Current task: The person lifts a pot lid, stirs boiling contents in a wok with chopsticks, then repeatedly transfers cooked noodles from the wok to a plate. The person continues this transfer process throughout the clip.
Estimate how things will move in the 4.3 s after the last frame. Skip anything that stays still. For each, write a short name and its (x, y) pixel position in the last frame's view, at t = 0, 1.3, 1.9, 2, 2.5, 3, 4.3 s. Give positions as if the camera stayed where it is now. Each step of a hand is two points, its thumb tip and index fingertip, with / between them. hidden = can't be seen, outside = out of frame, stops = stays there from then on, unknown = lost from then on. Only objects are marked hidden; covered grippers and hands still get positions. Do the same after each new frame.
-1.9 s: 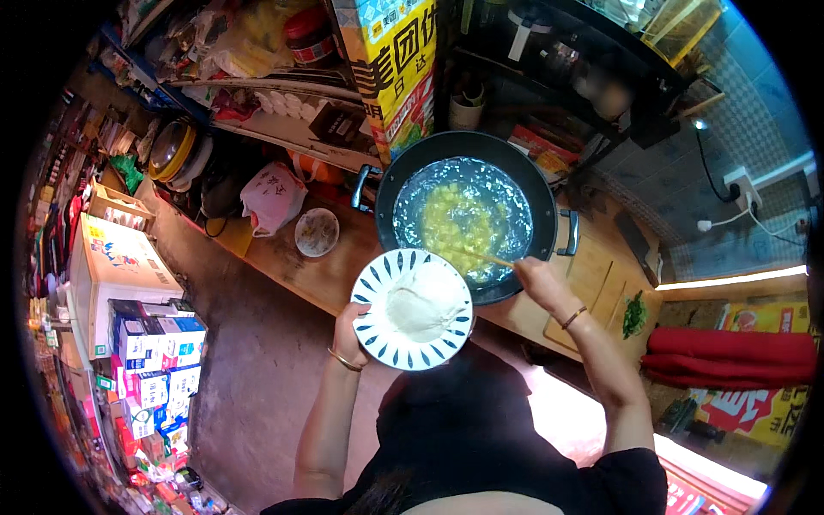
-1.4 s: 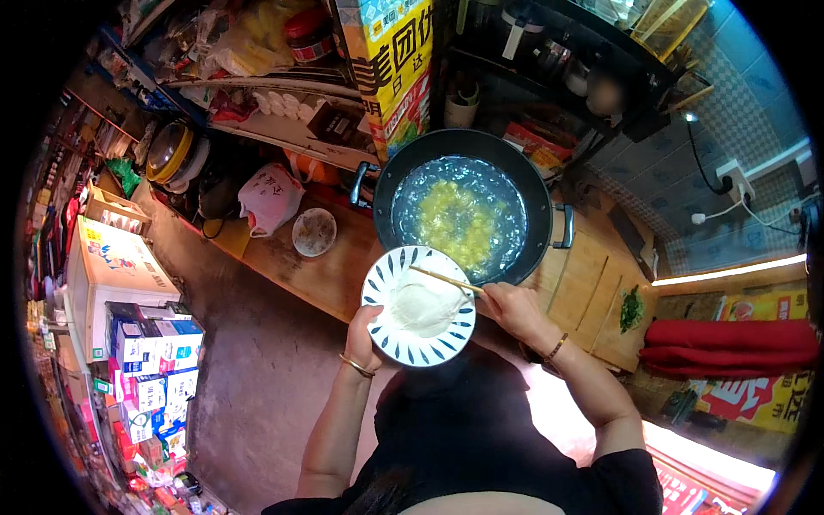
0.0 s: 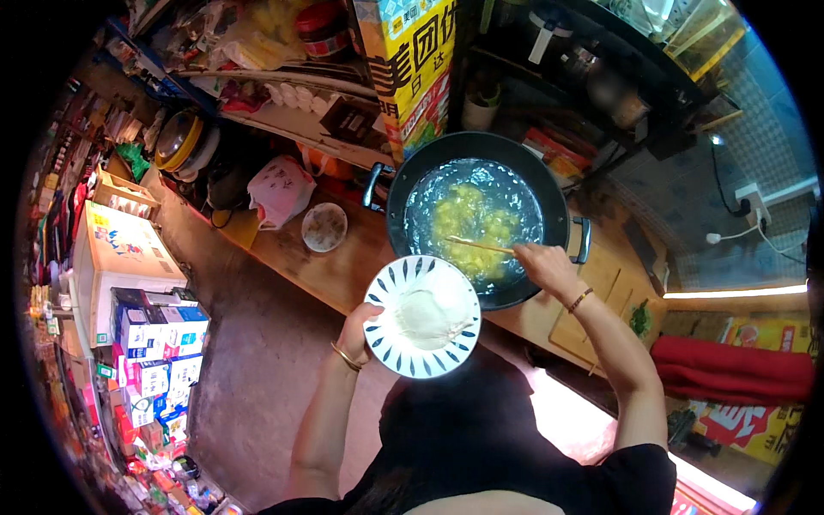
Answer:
wooden chopstick: (484, 246) (472, 282) (478, 266) (488, 240) (475, 284) (470, 285) (468, 282)
right hand: (521, 259)/(523, 255) (506, 303)/(515, 302) (515, 275)/(521, 270) (524, 257)/(527, 256) (512, 301)/(516, 309) (503, 305)/(507, 310) (507, 290)/(512, 290)

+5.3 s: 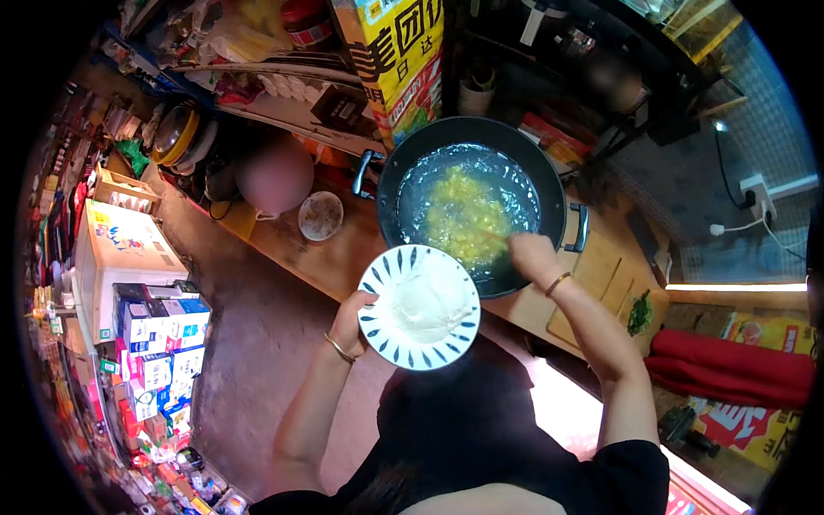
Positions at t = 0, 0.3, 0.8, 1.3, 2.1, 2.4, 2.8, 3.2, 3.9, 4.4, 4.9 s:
wooden chopstick: (494, 234) (474, 274) (456, 282) (463, 273) (482, 265) (485, 257) (456, 268) (466, 259) (467, 278) (466, 283) (474, 278)
left hand: (373, 295)/(393, 287) (366, 306)/(383, 290) (372, 313)/(383, 295) (369, 310)/(384, 292) (365, 302)/(381, 287) (365, 302)/(380, 288) (364, 302)/(380, 288) (361, 300)/(380, 288) (379, 321)/(391, 301) stops
right hand: (516, 250)/(518, 252) (506, 291)/(509, 298) (484, 309)/(487, 313) (496, 295)/(501, 295) (519, 281)/(522, 284) (516, 279)/(516, 286) (492, 286)/(500, 288) (504, 269)/(510, 267) (503, 298)/(507, 305) (493, 312)/(498, 318) (507, 303)/(511, 299)

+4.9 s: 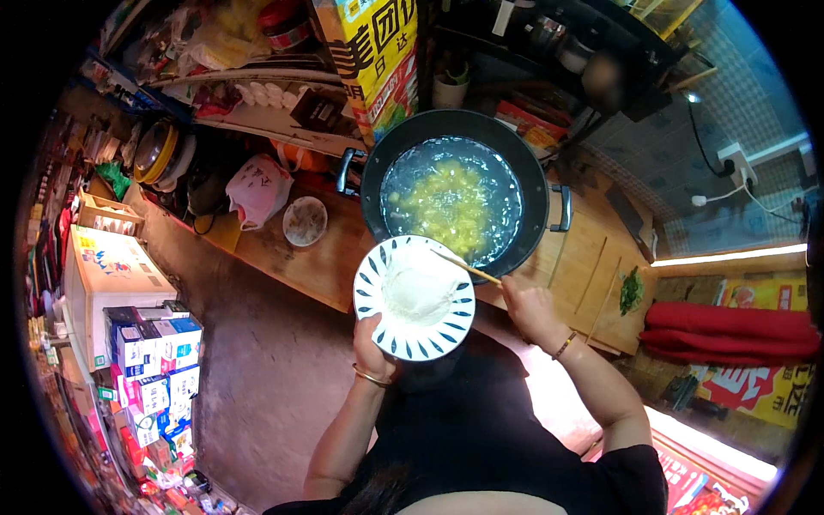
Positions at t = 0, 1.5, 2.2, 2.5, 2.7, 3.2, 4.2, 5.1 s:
white plate with blue petal pattern holding dough: (415, 297) (397, 287) (397, 286) (395, 286) (394, 286) (394, 288) (409, 289) (408, 291)
wooden chopstick: (467, 267) (438, 264) (446, 260) (452, 258) (456, 253) (461, 243) (444, 262) (449, 256)
left hand: (374, 312)/(387, 291) (362, 308)/(370, 289) (361, 307)/(365, 284) (356, 305)/(365, 284) (356, 305)/(363, 283) (353, 304)/(362, 283) (371, 303)/(383, 280) (367, 306)/(377, 283)
right hand: (502, 289)/(505, 285) (466, 292)/(470, 301) (484, 285)/(488, 284) (495, 279)/(496, 271) (499, 270)/(501, 263) (507, 249)/(507, 244) (479, 282)/(487, 287) (482, 277)/(489, 282)

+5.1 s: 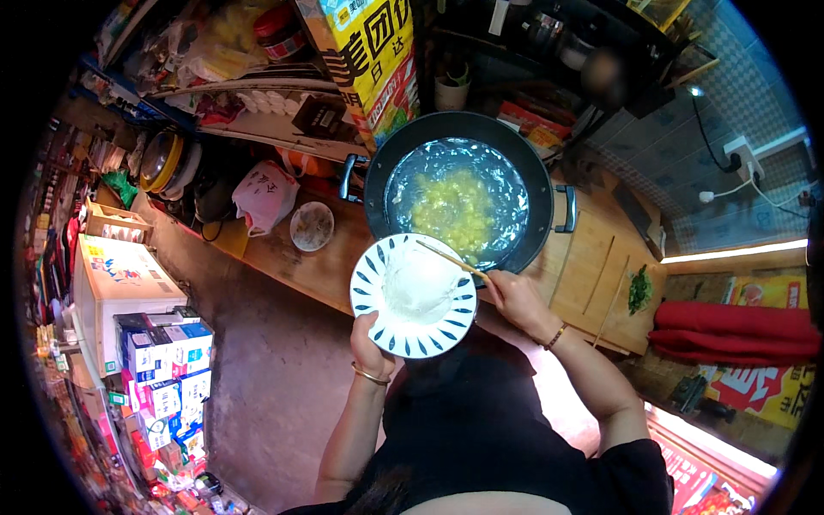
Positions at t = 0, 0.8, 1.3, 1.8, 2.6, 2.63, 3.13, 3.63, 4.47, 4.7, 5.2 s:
white plate with blue petal pattern holding dough: (413, 296) (412, 296) (412, 297) (411, 298) (411, 291) (411, 291) (414, 297) (413, 304) (412, 314) (421, 313) (426, 315)
wooden chopstick: (455, 260) (452, 259) (459, 253) (467, 247) (497, 214) (497, 207) (441, 267) (448, 261) (475, 224) (484, 235) (453, 280)
right hand: (488, 281)/(495, 285) (488, 279)/(495, 280) (498, 268)/(501, 262) (509, 256)/(510, 248) (523, 222)/(526, 227) (525, 219)/(528, 223) (483, 276)/(486, 277) (485, 280)/(493, 270) (514, 234)/(516, 229) (517, 241)/(522, 244) (491, 299)/(500, 304)

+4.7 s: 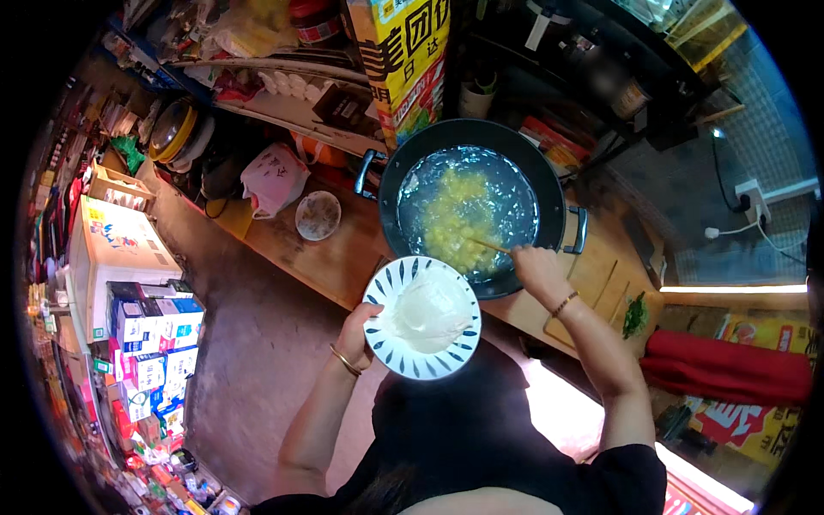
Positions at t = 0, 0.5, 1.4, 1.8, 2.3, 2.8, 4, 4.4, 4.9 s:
white plate with blue petal pattern holding dough: (422, 318) (427, 320) (417, 318) (420, 318) (419, 302) (416, 306) (414, 304) stops
wooden chopstick: (491, 246) (457, 288) (470, 272) (495, 224) (463, 280) (463, 280) (484, 263) (458, 267) (476, 254)
right hand: (523, 255)/(527, 259) (493, 311)/(500, 316) (508, 286)/(515, 284) (525, 246)/(525, 245) (494, 304)/(497, 310) (493, 309)/(496, 311) (519, 282)/(519, 281) (494, 286)/(500, 285) (512, 261)/(512, 257)

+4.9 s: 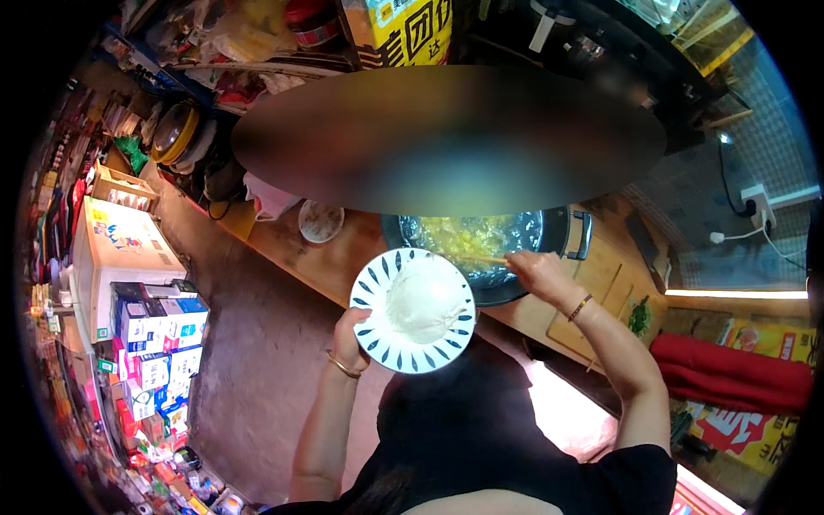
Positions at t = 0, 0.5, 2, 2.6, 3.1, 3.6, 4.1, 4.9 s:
wooden chopstick: (480, 257) (504, 278) (491, 276) (467, 274) (482, 255) (495, 284) (472, 294) (485, 277)
left hand: (366, 309)/(385, 294) (381, 318)/(395, 302) (374, 311)/(391, 295) (371, 313)/(388, 294) (371, 312)/(387, 297) (383, 323)/(394, 304) (385, 326)/(396, 305) (377, 318)/(393, 298)
right hand: (516, 265)/(517, 261) (518, 291)/(524, 297) (522, 297)/(521, 298) (506, 293)/(512, 294) (522, 266)/(525, 262) (513, 297)/(518, 306) (501, 320)/(504, 324) (531, 292)/(531, 285)

